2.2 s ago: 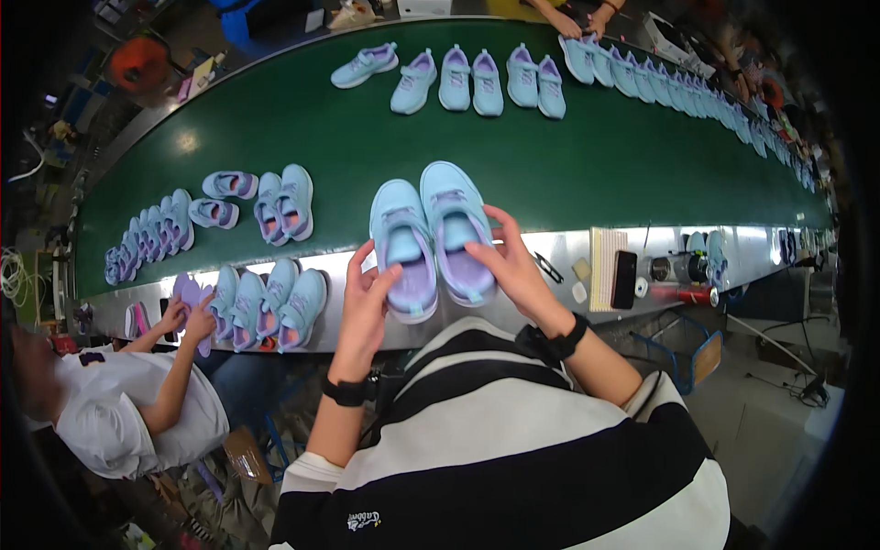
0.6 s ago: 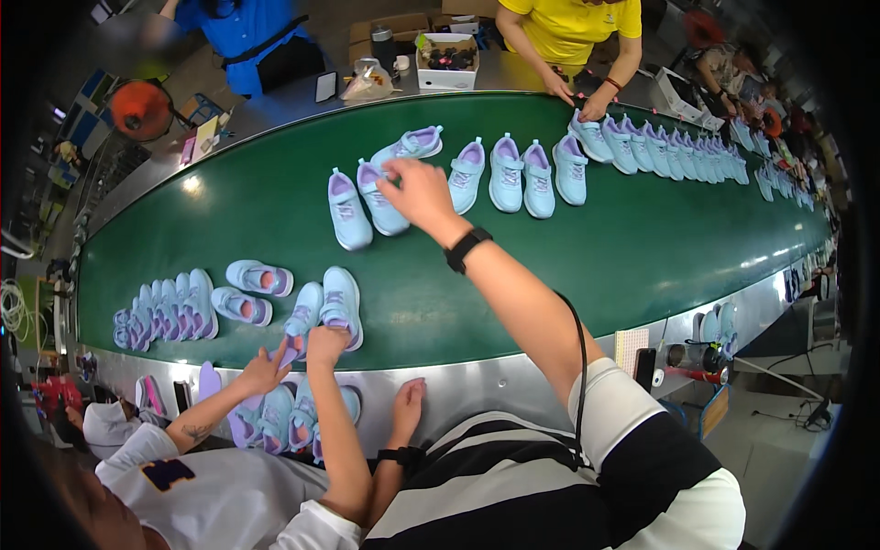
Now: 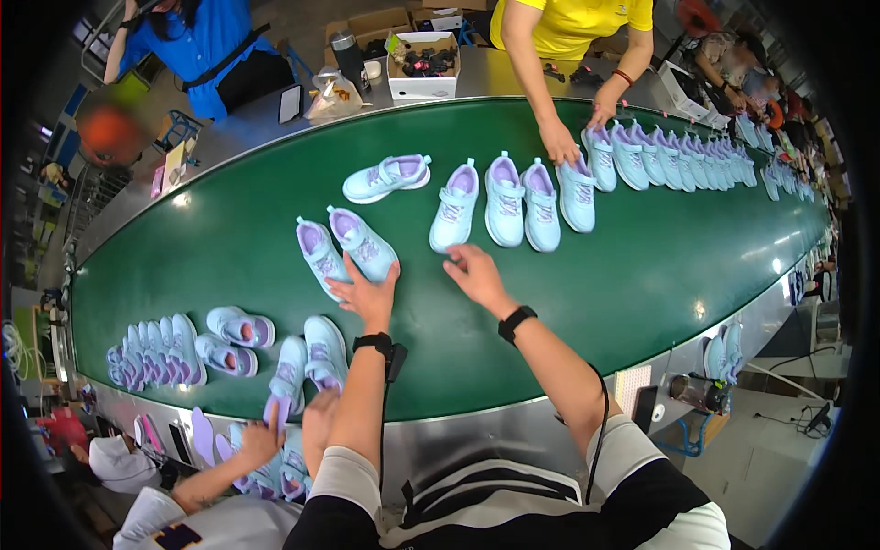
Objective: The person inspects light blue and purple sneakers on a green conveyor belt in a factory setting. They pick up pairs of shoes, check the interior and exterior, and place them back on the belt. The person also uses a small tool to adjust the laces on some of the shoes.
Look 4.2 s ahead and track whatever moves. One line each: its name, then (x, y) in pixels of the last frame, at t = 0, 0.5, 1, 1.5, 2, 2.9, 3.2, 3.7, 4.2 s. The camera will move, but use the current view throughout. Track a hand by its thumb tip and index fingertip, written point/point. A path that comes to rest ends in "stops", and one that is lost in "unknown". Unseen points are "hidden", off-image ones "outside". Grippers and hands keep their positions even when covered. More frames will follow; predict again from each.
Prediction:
light blue and purple sneaker: (363, 245) (358, 232) (360, 215) (398, 210) stops
light blue and purple sneaker: (322, 257) (316, 231) (326, 205) (364, 201) stops
light blue and purple sneaker: (386, 179) (387, 179) (423, 200) (443, 194) stops
light blue and purple sneaker: (454, 208) (454, 208) (458, 211) (479, 205) stops
light blue and purple sneaker: (287, 375) (287, 375) (287, 375) (287, 375) (287, 375) (298, 360) (349, 413) (379, 434) (407, 452)
light blue and purple sneaker: (326, 355) (326, 355) (326, 355) (326, 355) (326, 355) (337, 343) (389, 402) (473, 458) (457, 449)
left hand: (397, 267)/(342, 252) (379, 267)/(332, 238) (373, 244)/(339, 214) (404, 283)/(391, 268) (402, 435)/(399, 424) (333, 376)/(318, 363) (381, 432)/(361, 414) (414, 489)/(410, 471) (402, 467)/(386, 446)
right hand: (448, 266)/(451, 252) (389, 190)/(401, 176) (445, 197)/(434, 194) (406, 294)/(406, 286) unknown

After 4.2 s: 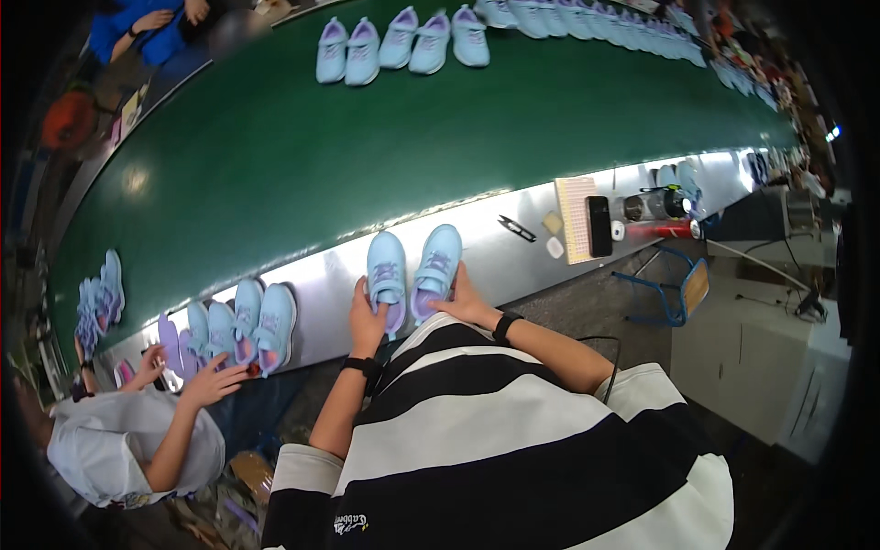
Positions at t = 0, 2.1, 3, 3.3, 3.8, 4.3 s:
light blue and purple sneaker: (386, 279) (378, 247) (381, 243) (374, 132) (353, 52) (353, 52)
light blue and purple sneaker: (436, 271) (425, 228) (419, 239) (337, 162) (315, 63) (315, 63)
left hand: (385, 303)/(365, 283) (355, 258)/(379, 242) (367, 307)/(367, 299) (350, 312)/(351, 306) (347, 274)/(350, 268) (372, 298)/(374, 291)
right hand: (432, 300)/(454, 263) (452, 215)/(419, 223) (405, 264)/(401, 260) (325, 131)/(343, 119) (316, 26)/(316, 42) (436, 228)/(435, 214)

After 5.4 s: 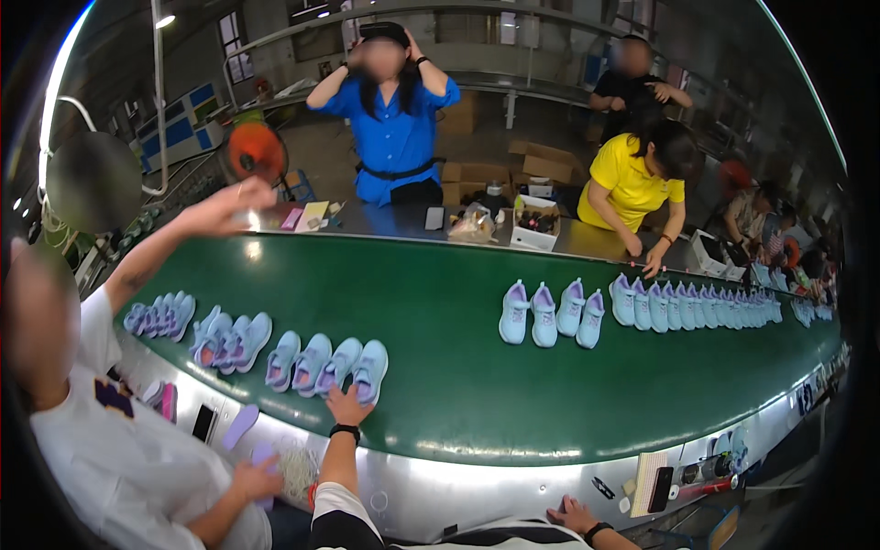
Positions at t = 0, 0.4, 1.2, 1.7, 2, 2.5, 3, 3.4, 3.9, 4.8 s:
light blue and purple sneaker: (338, 367) (346, 373) (492, 489) (491, 467) (482, 481) (469, 478) (479, 470) (479, 482) (497, 400) (536, 311)
light blue and purple sneaker: (369, 373) (376, 371) (530, 492) (543, 468) (520, 483) (524, 479) (517, 469) (513, 478) (492, 434) (514, 318)
light blue and purple sneaker: (282, 360) (282, 360) (282, 360) (282, 360) (282, 360) (282, 360) (282, 360) (282, 360) (282, 360) (312, 377)
light blue and purple sneaker: (311, 364) (311, 364) (311, 364) (311, 364) (311, 364) (311, 364) (311, 364) (311, 364) (311, 364) (350, 382)
left hand: (374, 407)/(356, 389) (379, 405)/(369, 393) (472, 509)/(468, 487) (475, 497)/(464, 463) (469, 506)/(469, 476) (454, 469)/(465, 470) (464, 472)/(470, 470) (461, 501)/(464, 487) (414, 500)/(418, 494) (335, 398)/(309, 395)
right hand: (550, 530)/(547, 512) (540, 528)/(542, 514) (530, 513)/(545, 488) (542, 497)/(551, 465) (521, 509)/(525, 483) (545, 475)/(525, 474) (539, 471)/(519, 467) (522, 505)/(515, 494) (507, 420)/(511, 416) (539, 533)/(546, 512)

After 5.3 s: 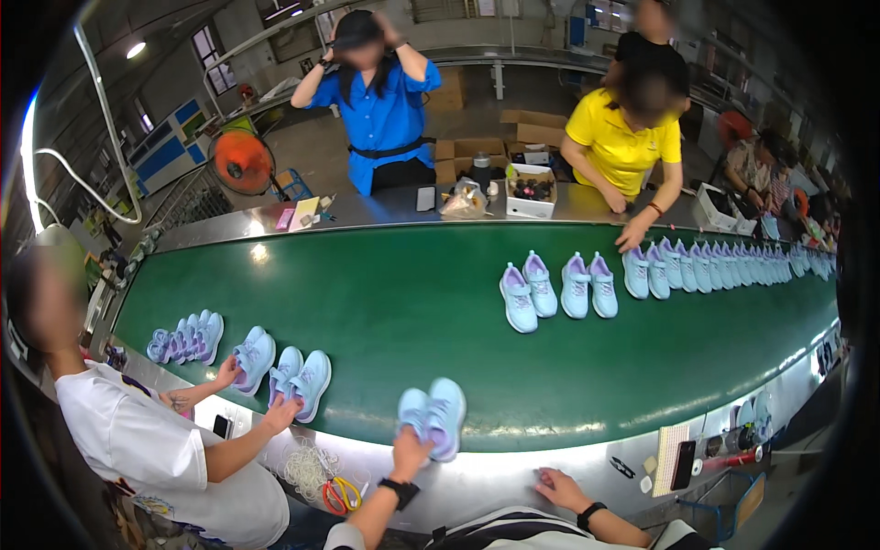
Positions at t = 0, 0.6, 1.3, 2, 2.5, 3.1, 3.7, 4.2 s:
light blue and purple sneaker: (414, 418) (503, 476) (487, 450) (485, 454) (488, 480) (531, 334) (529, 297) (529, 297)
light blue and purple sneaker: (444, 418) (542, 471) (542, 449) (528, 446) (523, 482) (500, 336) (501, 293) (501, 293)
left hand: (433, 443)/(416, 435) (491, 494)/(484, 473) (483, 491)/(481, 460) (484, 468)/(473, 450) (466, 503)/(472, 491) (431, 498)/(436, 496) (459, 510)/(461, 504) (471, 525)/(474, 517)
right hand: (535, 487)/(542, 470) (544, 488)/(551, 467) (551, 485)/(564, 451) (541, 461)/(554, 436) (519, 517)/(505, 510) (516, 313)/(529, 305) (521, 521)/(520, 518) (542, 522)/(544, 516)

